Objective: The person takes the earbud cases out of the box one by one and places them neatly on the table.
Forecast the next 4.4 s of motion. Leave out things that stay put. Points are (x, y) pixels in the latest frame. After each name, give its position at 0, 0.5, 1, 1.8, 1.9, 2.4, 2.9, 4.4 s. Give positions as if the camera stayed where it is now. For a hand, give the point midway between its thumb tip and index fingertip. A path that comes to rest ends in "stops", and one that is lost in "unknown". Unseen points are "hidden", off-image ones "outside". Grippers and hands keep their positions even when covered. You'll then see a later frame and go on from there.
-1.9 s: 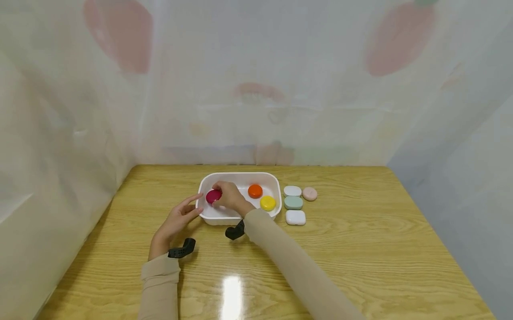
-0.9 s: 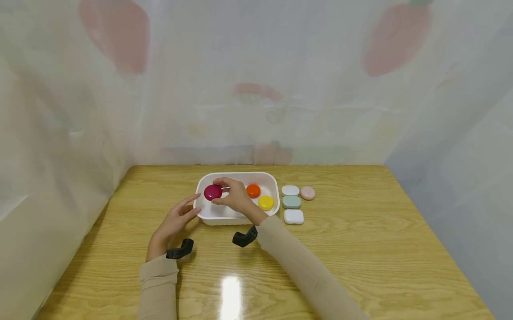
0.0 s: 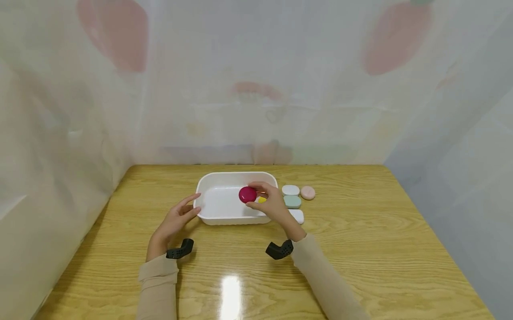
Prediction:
magenta round earbud case: (248, 195) (271, 193) (289, 192) (308, 197) (310, 198) (310, 204) stops
right hand: (246, 195) (271, 193) (288, 192) (309, 198) (310, 200) (311, 204) (309, 206) (265, 204)

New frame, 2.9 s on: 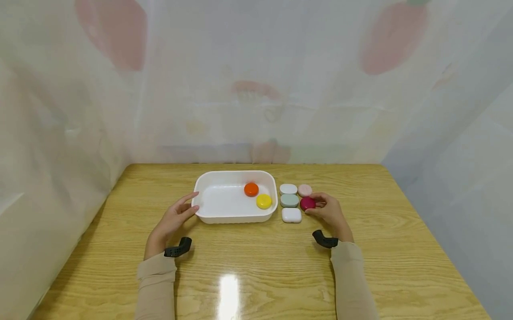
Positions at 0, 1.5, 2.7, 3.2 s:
left hand: (194, 200) (187, 203) (204, 191) (234, 178)
right hand: (307, 204) (263, 203) stops

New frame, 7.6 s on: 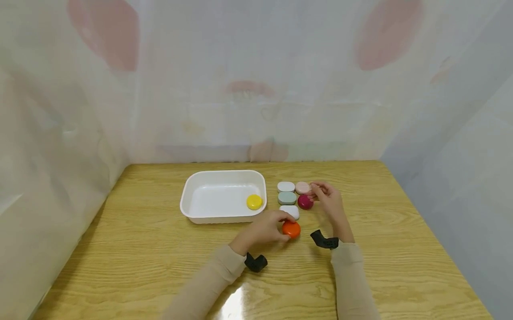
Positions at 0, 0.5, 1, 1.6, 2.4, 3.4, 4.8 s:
orange round earbud case: (291, 229) (306, 219) stops
left hand: (293, 232) (308, 221) (311, 220) (310, 220) (299, 207) (255, 198) (252, 198)
right hand: (311, 185) (316, 184) (315, 183) (314, 184) (309, 186) (259, 202) (258, 202)

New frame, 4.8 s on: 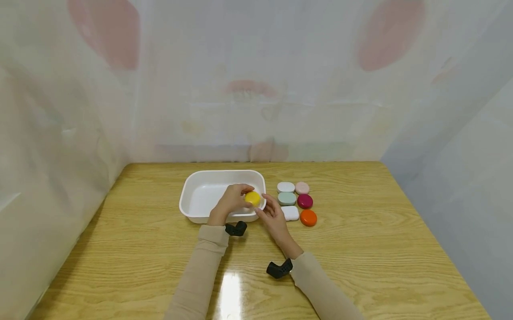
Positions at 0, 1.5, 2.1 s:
yellow round earbud case: (252, 198) (277, 218) (290, 231)
left hand: (252, 198) (278, 221) (291, 233)
right hand: (258, 202) (300, 186) (302, 185)

